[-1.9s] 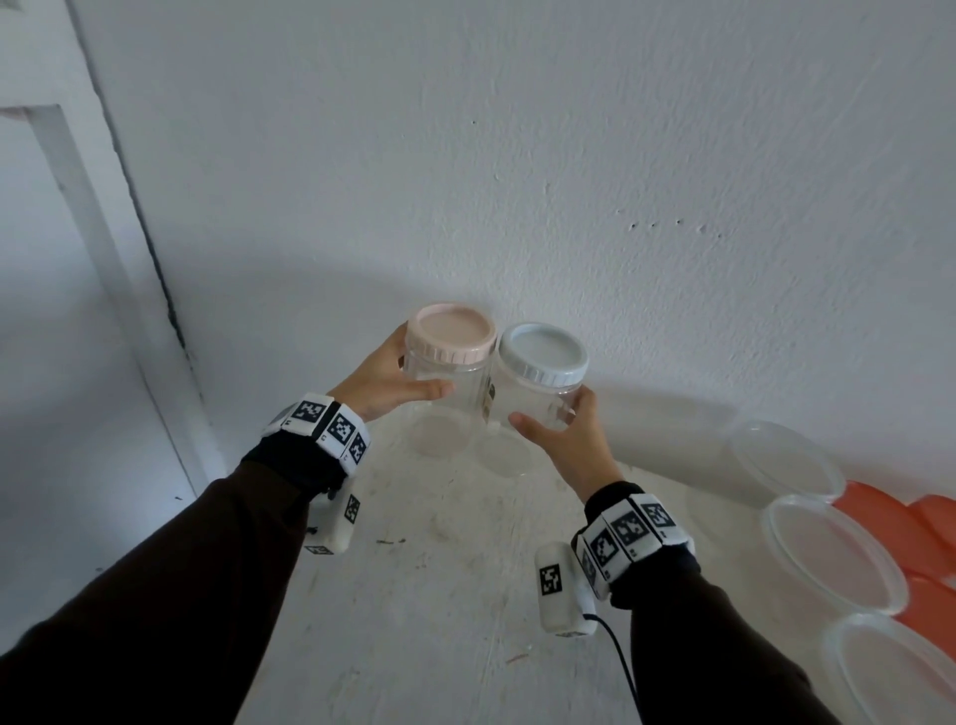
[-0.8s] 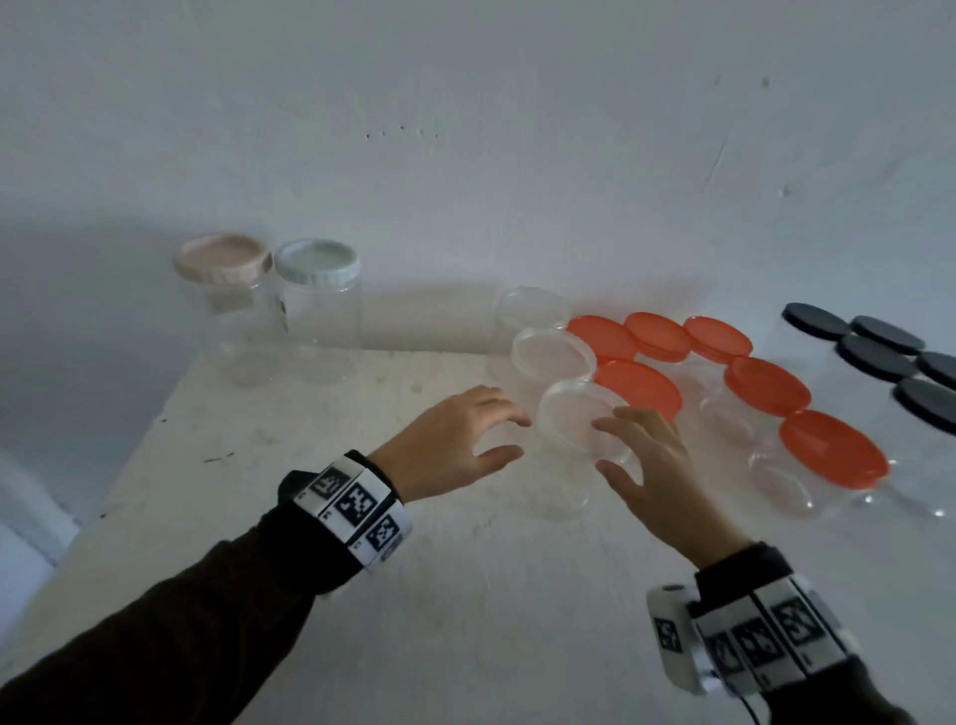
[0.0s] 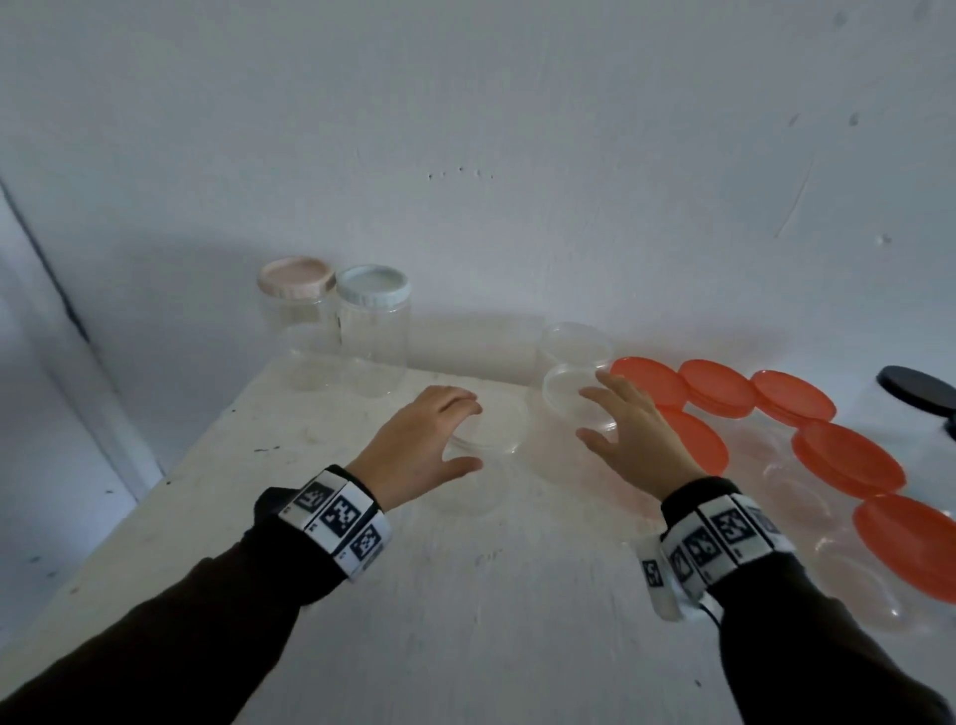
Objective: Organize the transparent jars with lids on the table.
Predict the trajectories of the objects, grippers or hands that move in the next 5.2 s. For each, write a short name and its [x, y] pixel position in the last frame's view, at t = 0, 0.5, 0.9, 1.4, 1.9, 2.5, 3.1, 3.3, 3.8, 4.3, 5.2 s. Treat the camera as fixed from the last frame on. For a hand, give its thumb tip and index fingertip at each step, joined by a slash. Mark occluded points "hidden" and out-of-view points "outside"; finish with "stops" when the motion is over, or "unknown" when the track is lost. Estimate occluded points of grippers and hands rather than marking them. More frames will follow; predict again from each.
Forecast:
transparent jar with clear lid: [478, 453] [453, 393] [452, 374] [450, 367] [448, 356] [447, 355] [449, 353] [453, 366] stops
transparent jar with clear lid: [572, 420] [540, 431] [526, 431] [514, 449] [514, 449] [514, 449] [514, 449] [514, 449] [515, 450] [521, 310] [492, 297]
transparent jar with clear lid: [572, 356] [572, 356] [572, 356] [572, 356] [562, 361] [512, 353] [514, 350] [529, 357] stops
transparent jar with orange lid: [693, 453] [693, 453] [693, 453] [693, 453] [693, 453] [693, 453] [693, 453] [681, 455] [653, 462] [621, 462] [619, 463]
left hand: [486, 458]/[484, 403] [454, 398]/[456, 362] [455, 374]/[456, 333] [450, 374]/[451, 341] [450, 364]/[451, 328] [452, 359]/[452, 324] [458, 353]/[456, 313] [507, 360]/[505, 336] [538, 474]/[552, 412] [547, 312]/[551, 253] [513, 293]/[511, 254]
right hand: [580, 431]/[580, 390] [548, 447]/[539, 405] [537, 450]/[522, 403] [548, 374]/[544, 352] [570, 358]/[563, 339] [526, 357]/[513, 341] [533, 355]/[524, 331] [580, 375]/[573, 352] [632, 475]/[643, 412] [601, 477]/[607, 412] [598, 477]/[606, 414]

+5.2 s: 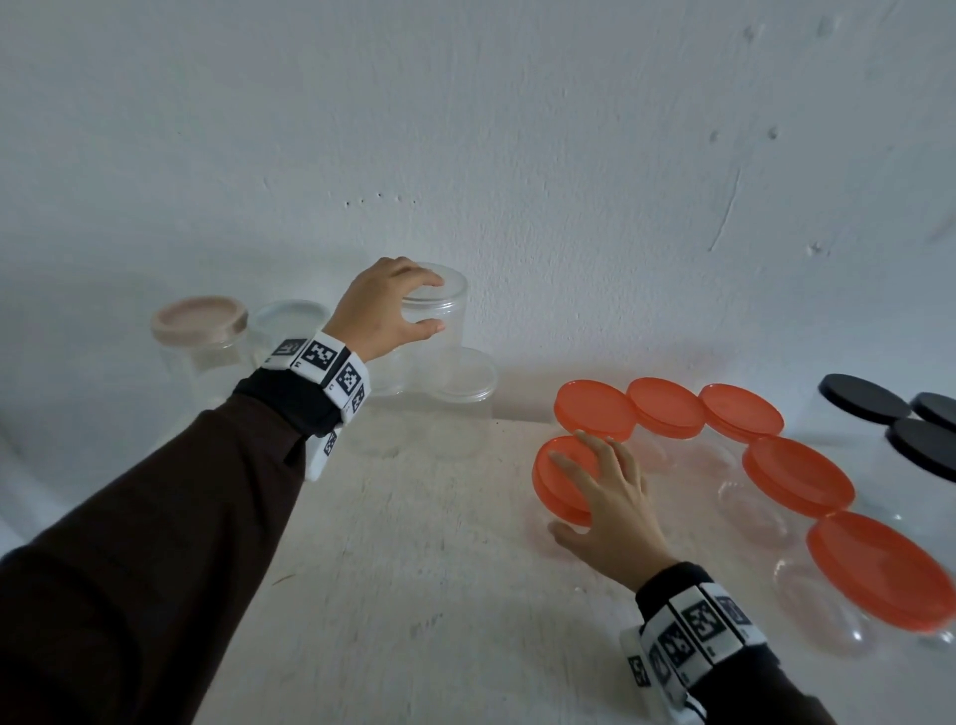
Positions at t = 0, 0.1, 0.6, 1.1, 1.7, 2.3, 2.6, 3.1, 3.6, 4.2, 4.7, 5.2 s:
transparent jar with orange lid: [571, 496] [567, 495] [487, 495] [492, 497] [492, 497] [492, 497] [492, 497] [492, 497] [492, 497] [492, 497] [498, 497] [544, 444]
transparent jar with orange lid: [590, 422] [590, 422] [590, 422] [578, 421] [529, 416] [533, 423] stops
transparent jar with orange lid: [659, 423] [659, 423] [659, 423] [659, 423] [659, 423] [651, 417] [620, 421] [606, 423] [606, 422] [614, 429] stops
transparent jar with orange lid: [857, 586] [857, 586] [857, 586] [857, 586] [857, 586] [857, 586] [857, 586] [857, 586] [857, 586] [857, 586] [833, 576] [672, 528]
left hand: [441, 325]/[437, 283] [440, 325]/[436, 283] [438, 322]/[435, 282] [446, 318]/[439, 286] [444, 317]/[438, 283] [444, 316]/[438, 279] [446, 317]/[438, 280] [445, 316]/[437, 280] [442, 317]/[431, 265] [537, 485]/[543, 431] [509, 553]/[536, 465] [571, 494]/[579, 401]
right hand: [544, 520]/[550, 449] [540, 518]/[549, 449] [472, 520]/[472, 457] [586, 429]/[580, 405] [539, 419]/[527, 395] [649, 428]/[652, 397] [620, 433]/[620, 400] [605, 434]/[601, 403] [599, 432]/[600, 395] [709, 501]/[720, 458] [782, 578]/[793, 518] [657, 558]/[677, 484]

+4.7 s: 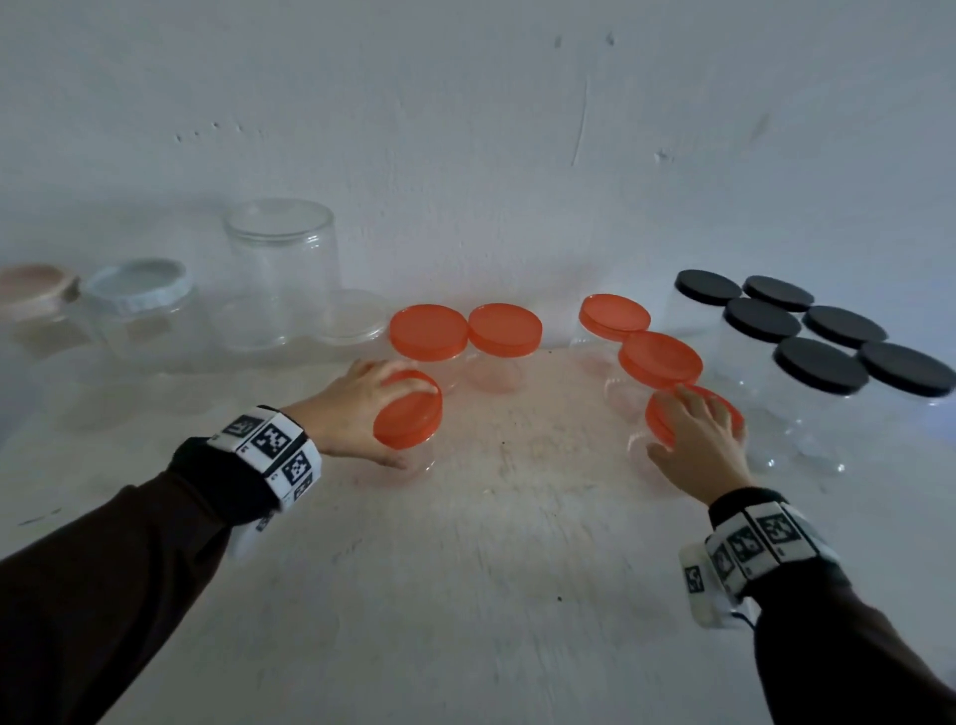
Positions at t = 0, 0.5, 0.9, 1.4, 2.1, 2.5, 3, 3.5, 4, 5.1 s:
transparent jar with orange lid: [403, 426] [435, 367] [436, 317] [431, 300] stops
transparent jar with orange lid: [651, 374] [651, 374] [651, 374] [651, 374] [651, 374] [651, 374] [651, 374] [651, 374] [651, 374] [532, 419]
transparent jar with orange lid: [687, 433] [563, 422] [561, 424] [574, 393] [531, 292] [514, 292] stops
left hand: [411, 468]/[433, 389] [457, 401]/[460, 319] [468, 343]/[457, 271] [457, 314]/[442, 263] [452, 307]/[438, 264] stops
right hand: [649, 443]/[655, 393] [548, 447]/[560, 383] [552, 456]/[553, 388] [569, 425]/[566, 351] [521, 309]/[538, 253] [502, 306]/[530, 249] [513, 348]/[546, 302] [511, 344]/[533, 306] [586, 355]/[599, 310] [547, 379]/[531, 340]

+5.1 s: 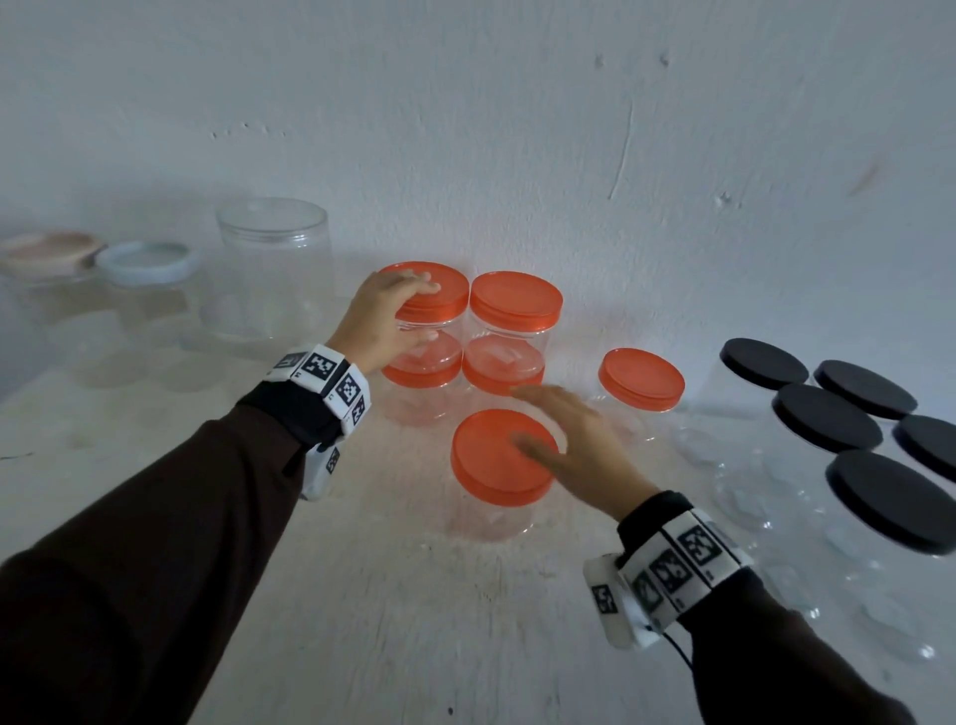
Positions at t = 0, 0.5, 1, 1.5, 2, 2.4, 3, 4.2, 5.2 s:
transparent jar with orange lid: [635, 396] [632, 388] [577, 392] [577, 389] [578, 399] stops
transparent jar with orange lid: [500, 475] [501, 476] [501, 476] [501, 476] [501, 476] [505, 475] [617, 353] [600, 340] [600, 340]
right hand: [506, 434]/[508, 385] [610, 398]/[617, 366] [571, 398]/[565, 371] [569, 392]/[564, 366] [500, 429]/[500, 396] [489, 514]/[490, 419] [590, 372]/[635, 313] [569, 374]/[634, 351] [697, 458]/[728, 423]

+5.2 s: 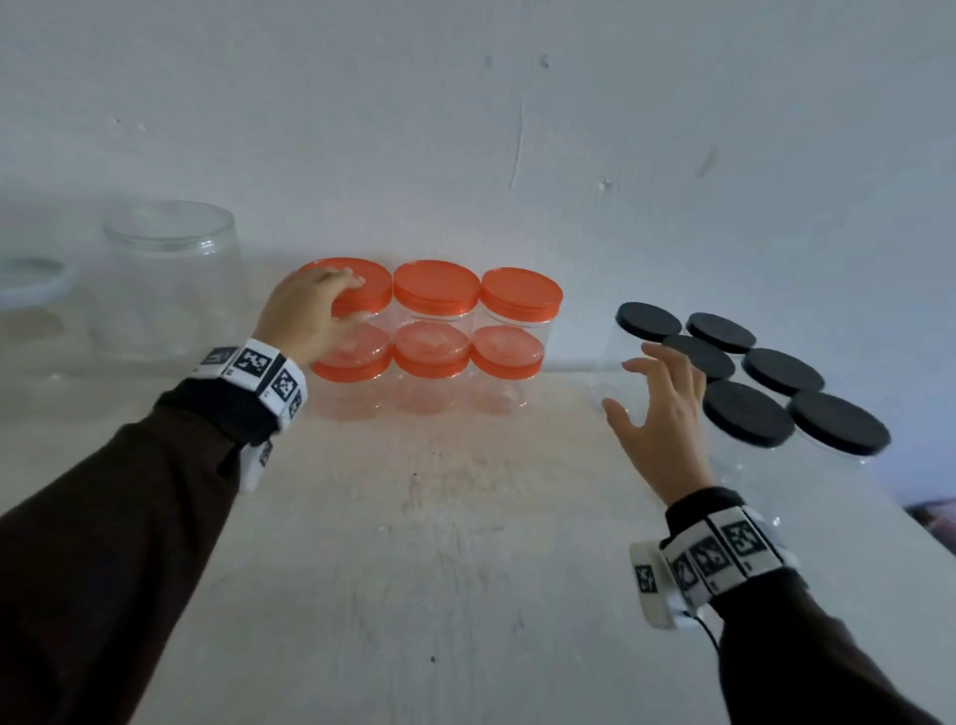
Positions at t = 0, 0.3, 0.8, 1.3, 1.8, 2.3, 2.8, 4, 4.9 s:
transparent jar with black lid: [732, 445] [718, 450] [706, 456] [665, 461] [516, 424] [484, 410] [476, 398] stops
transparent jar with black lid: [699, 366] [699, 366] [699, 366] [699, 366] [679, 395] [648, 416] [610, 441] stops
transparent jar with black lid: [632, 351] [632, 351] [632, 351] [632, 351] [632, 351] [632, 351] [632, 351] [584, 344] [661, 341]
left hand: [368, 313]/[356, 277] [417, 322]/[403, 276] [664, 428]/[654, 381] [655, 456]/[639, 383] [533, 409]/[480, 360] [490, 395]/[463, 359] [467, 381]/[466, 343] [483, 371]/[461, 345] [487, 372]/[458, 344]
right hand: [607, 406]/[627, 373] [715, 438]/[738, 400] [701, 450]/[703, 413] [723, 407]/[699, 387] [680, 376]/[681, 367] [657, 397]/[642, 391] [650, 370]/[632, 352] [587, 327]/[587, 307] [632, 392]/[603, 364]

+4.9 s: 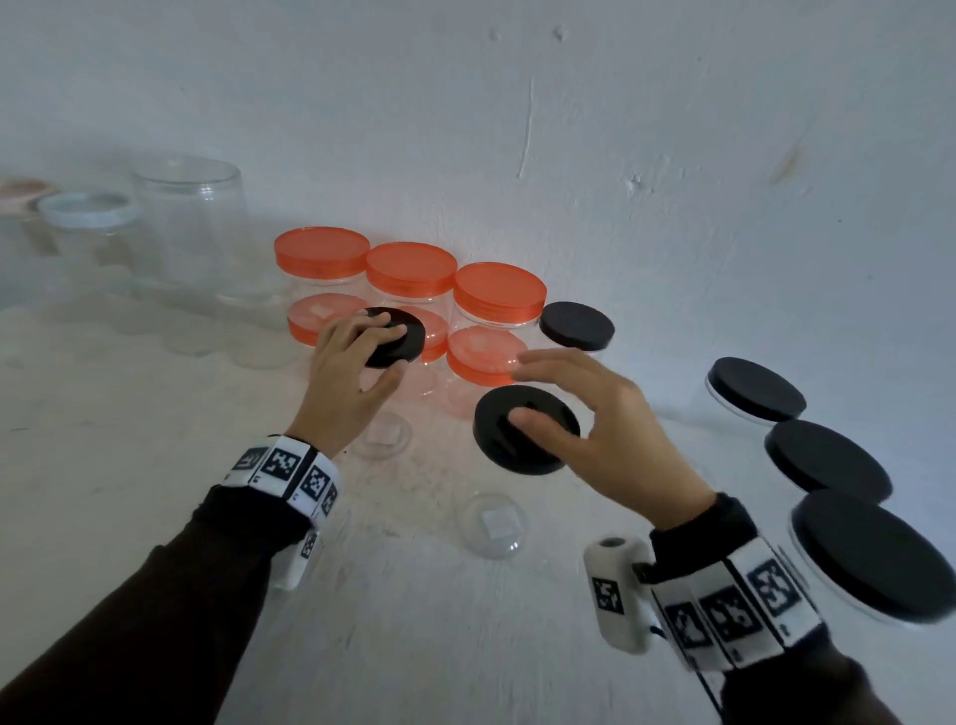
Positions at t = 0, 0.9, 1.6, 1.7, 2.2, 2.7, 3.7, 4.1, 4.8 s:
transparent jar with black lid: [384, 381] [385, 380] [387, 380] [387, 379] [386, 381] [418, 401] [568, 422] stops
transparent jar with black lid: [511, 471] [627, 404] [632, 381] [632, 380] [641, 380] stops
transparent jar with black lid: [844, 583] [844, 583] [844, 583] [844, 583] [844, 583] [844, 583] [755, 586] [690, 549] [653, 448]
left hand: [403, 359]/[399, 327] [403, 359]/[399, 328] [403, 358]/[399, 328] [403, 358]/[399, 328] [403, 359]/[400, 329] [435, 392]/[434, 347] [588, 432]/[596, 370] [582, 426]/[597, 365] [583, 425]/[596, 364]
right hand: [512, 411]/[509, 374] [614, 420]/[632, 363] [623, 388]/[636, 341] [620, 387]/[635, 342] [603, 374]/[629, 309] [620, 443]/[641, 388] [743, 562]/[770, 512] [682, 554]/[704, 486] [647, 450]/[668, 403]

